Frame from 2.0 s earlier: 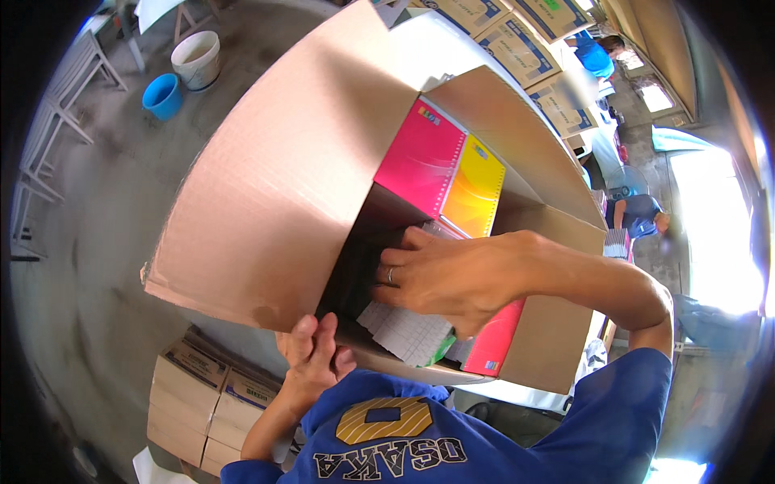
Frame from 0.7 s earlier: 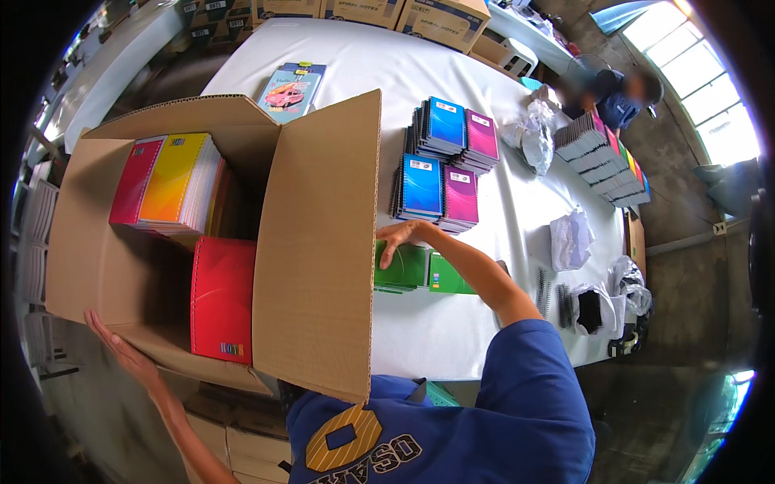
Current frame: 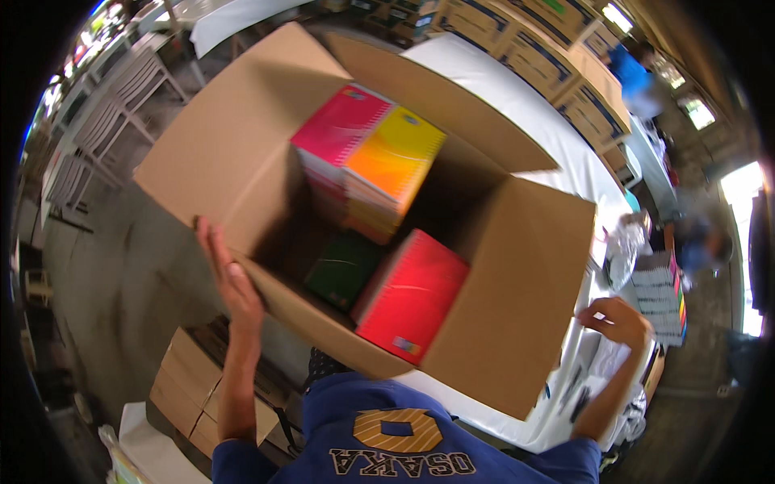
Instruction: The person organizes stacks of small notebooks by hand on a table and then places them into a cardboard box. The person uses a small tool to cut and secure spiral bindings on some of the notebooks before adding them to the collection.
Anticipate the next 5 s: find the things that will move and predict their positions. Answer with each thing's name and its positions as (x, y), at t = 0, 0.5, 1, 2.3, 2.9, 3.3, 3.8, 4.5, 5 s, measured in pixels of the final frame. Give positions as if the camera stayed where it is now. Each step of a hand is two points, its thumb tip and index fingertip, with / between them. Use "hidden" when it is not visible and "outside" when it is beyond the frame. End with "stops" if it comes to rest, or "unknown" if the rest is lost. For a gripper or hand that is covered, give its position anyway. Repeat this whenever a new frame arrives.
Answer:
stack of green notebooks: (343, 269) (343, 269) (359, 303) (348, 293) (322, 268) (391, 178) (569, 311) (518, 317) hidden
left hand: (230, 264)/(211, 224) (252, 281)/(251, 253) (262, 310)/(254, 277) (268, 319)/(253, 280) (256, 303)/(239, 266) (242, 287)/(228, 251) (213, 261)/(195, 221) (219, 268)/(202, 234) (248, 280)/(231, 242)
right hand: (584, 326)/(581, 318) (360, 258)/(349, 259) (356, 292)/(351, 286) (351, 275)/(336, 271) (359, 278)/(321, 252) (453, 235)/(420, 134) (573, 322)/(560, 291) (512, 320)/(510, 285) (316, 257)/(296, 248)

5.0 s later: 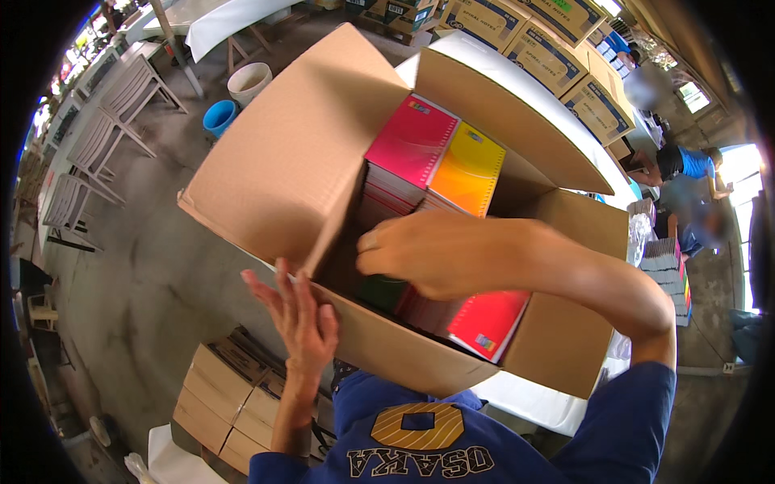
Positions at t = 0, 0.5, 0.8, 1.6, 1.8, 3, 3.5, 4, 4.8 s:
stack of green notebooks: (379, 290) (400, 293) (394, 292) (524, 236) (691, 311) (564, 331) (572, 332) stops
left hand: (321, 304)/(299, 267) (351, 324)/(349, 295) (350, 328)/(348, 299) (324, 316)/(312, 282) (351, 363)/(347, 358) (533, 294)/(519, 262) (539, 299)/(522, 268) (529, 287)/(518, 269) (533, 293)/(520, 273)
right hand: (410, 279)/(385, 271) (405, 283)/(383, 277) (402, 282)/(376, 279) (561, 299)/(576, 219) (687, 337)/(693, 314) (558, 332)/(543, 339) (555, 342)/(575, 331) (547, 315)/(549, 328) (565, 338)/(569, 345)

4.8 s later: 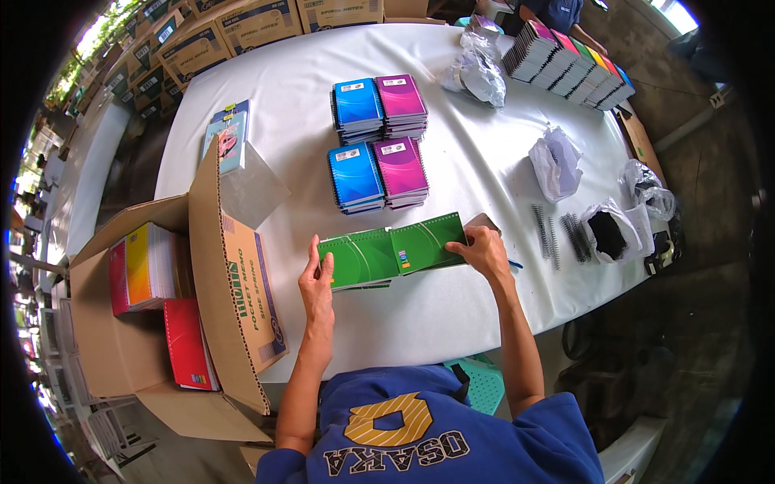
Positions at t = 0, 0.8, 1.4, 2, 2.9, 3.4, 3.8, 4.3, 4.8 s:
green pocket notebook: hidden (362, 256) (397, 245) (440, 226) (388, 273) (417, 328) (422, 336) (444, 337) (437, 330)
left hand: (331, 252)/(318, 239) (340, 253)/(322, 236) (322, 256)/(314, 243) (350, 282)/(364, 259) (327, 314)/(274, 275) (390, 345)/(385, 310) (401, 349)/(408, 311) (433, 345)/(434, 315) (427, 339)/(432, 315)
right hand: (447, 248)/(467, 248) (384, 262)/(403, 250) (420, 248)/(432, 236) (468, 238)/(471, 230) (413, 277)/(417, 249) (414, 340)/(421, 323) (435, 337)/(425, 328) (464, 337)/(445, 329) (445, 332)/(445, 323)

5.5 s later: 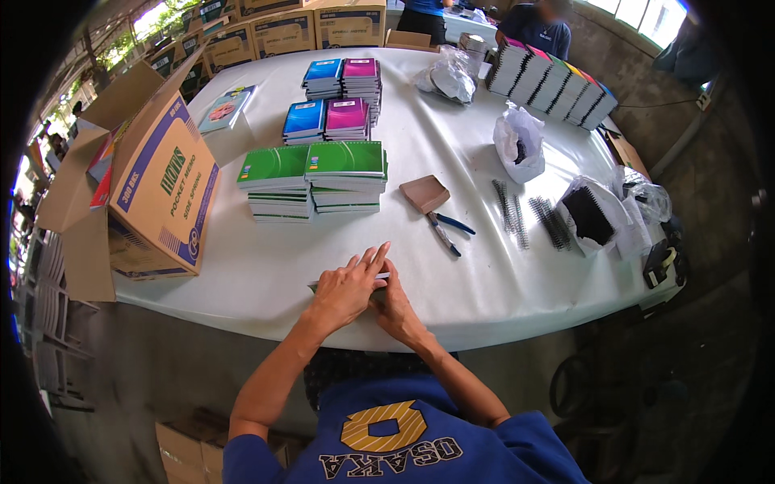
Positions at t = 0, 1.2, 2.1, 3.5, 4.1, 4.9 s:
green pocket notebook: (351, 283) (348, 279) (347, 278) (338, 285) (352, 279) (337, 271)
small brown pad: (425, 194) (425, 194) (425, 194) (393, 264) (379, 254) (361, 247)
wire spiral coil: hidden (500, 200) (405, 269) (413, 287) (405, 264) (370, 263)
left hand: (382, 283)/(384, 245) (372, 288)/(371, 251) (379, 285)/(378, 248) (355, 294)/(357, 246) (369, 277)/(358, 230) (351, 274)/(320, 225)
right hand: (367, 304)/(380, 254) (496, 187)/(502, 186) (399, 279)/(391, 268) (414, 267)/(390, 263) (412, 248)/(386, 247) (378, 247)/(356, 244)

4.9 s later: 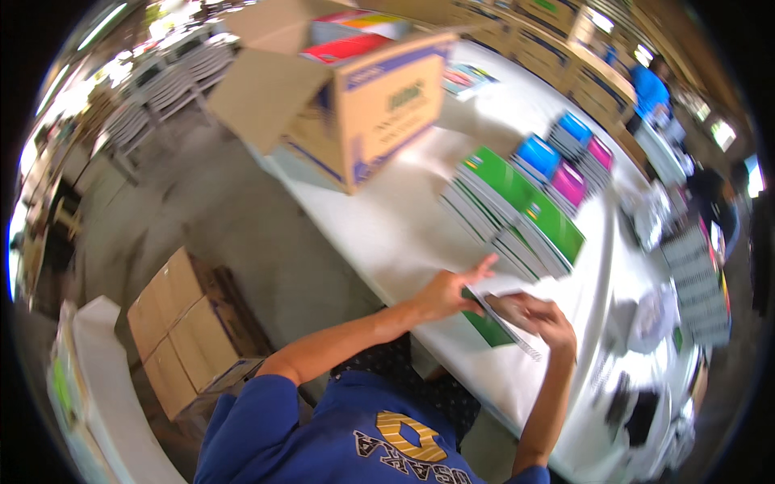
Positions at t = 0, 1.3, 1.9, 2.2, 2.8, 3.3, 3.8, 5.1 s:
green pocket notebook: (490, 318) (488, 295) (484, 295) (407, 243) (403, 235) stops
green pocket notebook: hidden hidden hidden (494, 176) (497, 181) (499, 180) (507, 268) (480, 316)
blue-handled cutting pliers: hidden (509, 353) (498, 350) (547, 337) (560, 336) (568, 344) stops
small brown pad: (513, 311) (592, 310) stops
wire spiral coil: (509, 329) (499, 304) (497, 303) (423, 254) (421, 247) stops
left hand: (482, 318)/(498, 261) (480, 323)/(491, 294) (474, 318)/(488, 291) (392, 286)/(413, 249) (488, 208)/(514, 188) (496, 197)/(514, 186) (484, 280)/(519, 253) (497, 337)/(524, 310)
right hand: (525, 324)/(509, 302) (488, 368)/(503, 346) (487, 359)/(481, 349) (531, 346)/(543, 331) (505, 336)/(516, 322) (479, 321)/(482, 308) (531, 283)/(522, 273) (626, 351)/(629, 343)

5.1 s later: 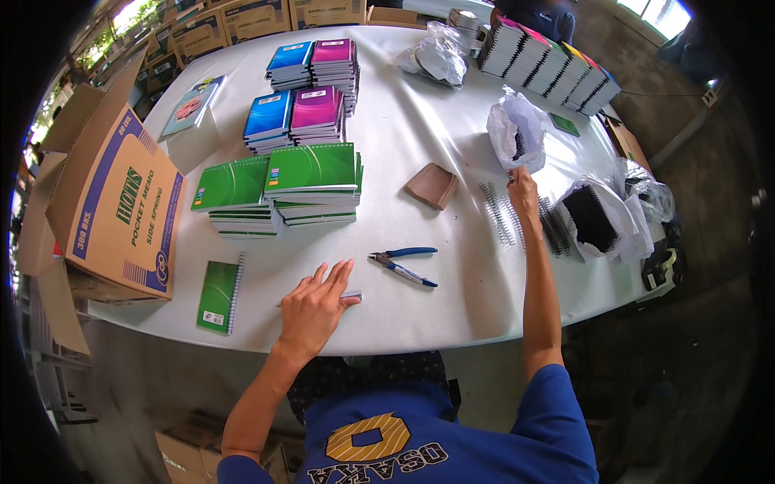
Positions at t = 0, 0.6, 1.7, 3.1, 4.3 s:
green pocket notebook: (322, 299) (320, 298) (319, 300) (328, 286) (343, 279)
small brown pad: (431, 185) (431, 185) (431, 185) (349, 270) (321, 266)
wire spiral coil: (512, 200) (379, 281) (366, 295) (377, 280) (337, 276)
left hand: (355, 300)/(351, 259) (354, 297)/(353, 260) (358, 301)/(359, 274) (339, 292)/(325, 249) (325, 285)/(293, 234)
right hand: (509, 180)/(506, 171) (377, 287)/(367, 280) (378, 294)/(377, 283) (390, 271)/(358, 261) (350, 263)/(327, 252)

